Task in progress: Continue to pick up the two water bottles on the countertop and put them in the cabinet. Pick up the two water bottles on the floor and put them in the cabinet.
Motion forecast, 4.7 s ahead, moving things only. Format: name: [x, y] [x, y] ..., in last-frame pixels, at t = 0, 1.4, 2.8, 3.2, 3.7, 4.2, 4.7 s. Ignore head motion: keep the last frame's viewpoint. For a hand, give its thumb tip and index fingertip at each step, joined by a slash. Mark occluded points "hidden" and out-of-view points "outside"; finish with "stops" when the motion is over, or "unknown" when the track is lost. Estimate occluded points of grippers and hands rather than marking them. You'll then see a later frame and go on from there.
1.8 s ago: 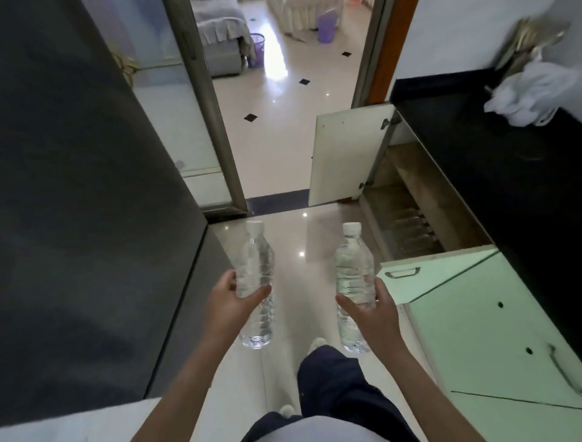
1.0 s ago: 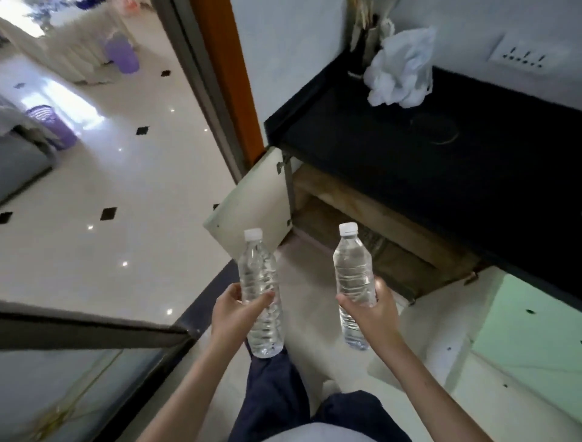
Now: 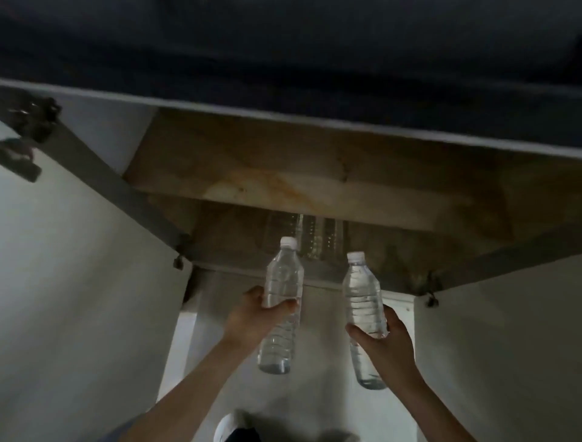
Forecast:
clear water bottle with white cap: [282, 306] [314, 233] [326, 225] [326, 227] [364, 235] hidden hidden
clear water bottle with white cap: [366, 321] [351, 258] [351, 244] [351, 244] [387, 248] hidden hidden
left hand: [301, 303]/[286, 306] [325, 236]/[316, 234] [332, 231]/[326, 224] [323, 243]/[323, 238] [330, 309]/[316, 292] unknown
right hand: [347, 328]/[362, 315] [349, 253]/[357, 242] [348, 239]/[352, 234] [351, 251]/[355, 243] [418, 318]/[421, 300] unknown

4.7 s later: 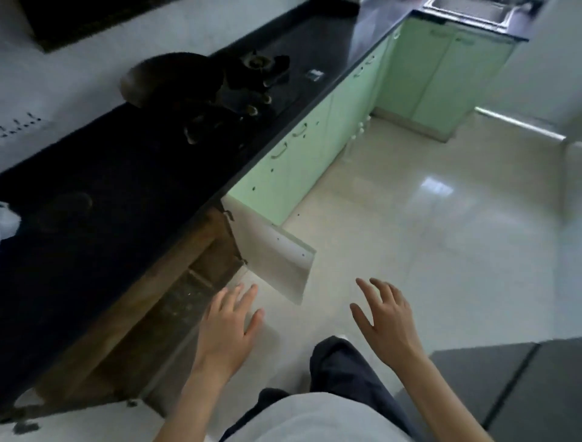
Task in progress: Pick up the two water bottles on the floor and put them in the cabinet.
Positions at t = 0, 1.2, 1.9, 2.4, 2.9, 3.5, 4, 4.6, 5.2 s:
clear water bottle with white cap: hidden [357, 143] [357, 143] [357, 143] [357, 143] [357, 143] [357, 143] [355, 144] [380, 140]
clear water bottle with white cap: hidden [363, 130] [363, 130] [363, 130] [363, 130] [363, 130] [363, 130] [362, 129] [386, 127]
left hand: [260, 308]/[254, 291] [500, 109]/[492, 109] [495, 49]/[481, 55] [458, 43]/[443, 52] [434, 21]/[419, 31] [391, 108]/[381, 116] [364, 146]/[353, 148] [360, 143]/[353, 143] [387, 137]/[379, 142]
right hand: [354, 305]/[360, 286] [551, 127]/[552, 128] [538, 49]/[532, 51] [486, 30]/[476, 33] [452, 19]/[442, 18] [396, 99]/[390, 97] [372, 137]/[369, 131] [363, 136]/[361, 130] [389, 134]/[385, 129]

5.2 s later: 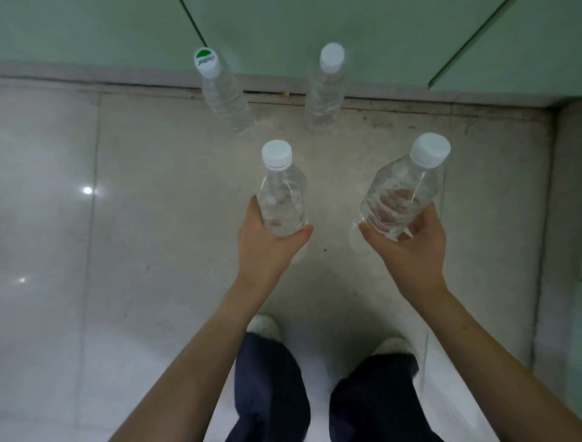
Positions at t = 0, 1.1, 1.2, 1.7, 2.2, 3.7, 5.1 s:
clear water bottle with white cap: [284, 202] hidden hidden hidden hidden hidden outside
clear water bottle with white cap: [398, 198] hidden hidden hidden hidden hidden outside

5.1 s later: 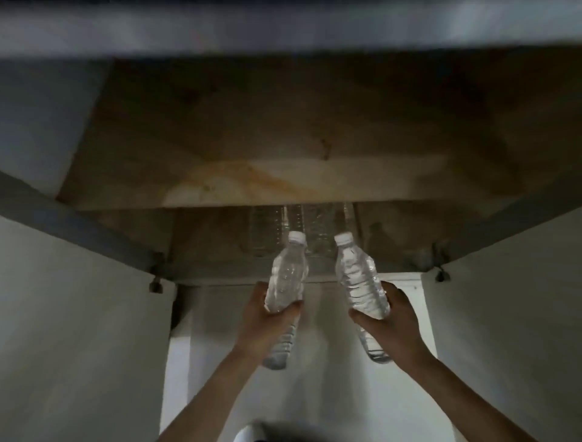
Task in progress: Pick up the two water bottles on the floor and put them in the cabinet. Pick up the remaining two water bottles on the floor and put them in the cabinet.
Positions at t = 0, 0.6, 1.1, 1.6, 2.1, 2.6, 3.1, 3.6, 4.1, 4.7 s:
clear water bottle with white cap: [286, 299] [282, 264] [291, 215] [289, 220] [290, 226] [290, 222] [291, 220] [293, 226] hidden hidden
clear water bottle with white cap: [364, 297] [351, 267] [346, 225] [342, 229] [339, 234] [339, 228] [339, 222] [341, 226] hidden hidden
left hand: [301, 304]/[283, 296] [294, 270]/[283, 260] [303, 219]/[293, 221] [300, 226]/[288, 221] [299, 255]/[285, 229] [298, 248]/[285, 225] [299, 246]/[285, 225] [297, 308]/[291, 290] unknown
right hand: [350, 314]/[363, 295] [341, 276]/[350, 263] [334, 225]/[339, 225] [331, 222]/[338, 226] [335, 262]/[340, 241] [332, 252]/[341, 229] [330, 246]/[343, 222] [348, 298]/[359, 278] unknown

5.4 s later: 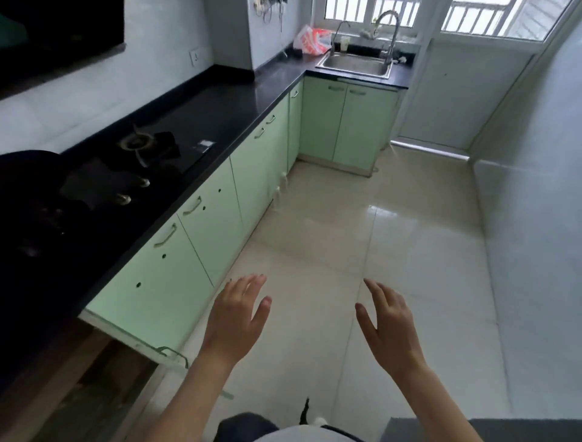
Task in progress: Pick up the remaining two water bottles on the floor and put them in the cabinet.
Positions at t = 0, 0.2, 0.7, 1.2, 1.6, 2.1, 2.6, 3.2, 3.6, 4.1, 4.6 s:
left hand: [267, 297]/[264, 283] [301, 285]/[296, 278] [333, 153]/[328, 153] [343, 129]/[337, 134] [332, 82]/[324, 88] [302, 83]/[294, 91] [315, 88]/[304, 98] [299, 156]/[290, 161] [288, 195]/[277, 199] [281, 199]/[273, 201] [289, 200]/[284, 201]
right hand: [361, 304]/[367, 285] [378, 288]/[381, 276] [384, 154]/[388, 151] [375, 121]/[375, 123] [354, 78]/[350, 78] [322, 74]/[318, 76] [318, 77]/[309, 80] [304, 142]/[298, 142] [294, 183]/[288, 178] [284, 191]/[280, 186] [293, 189]/[290, 186]

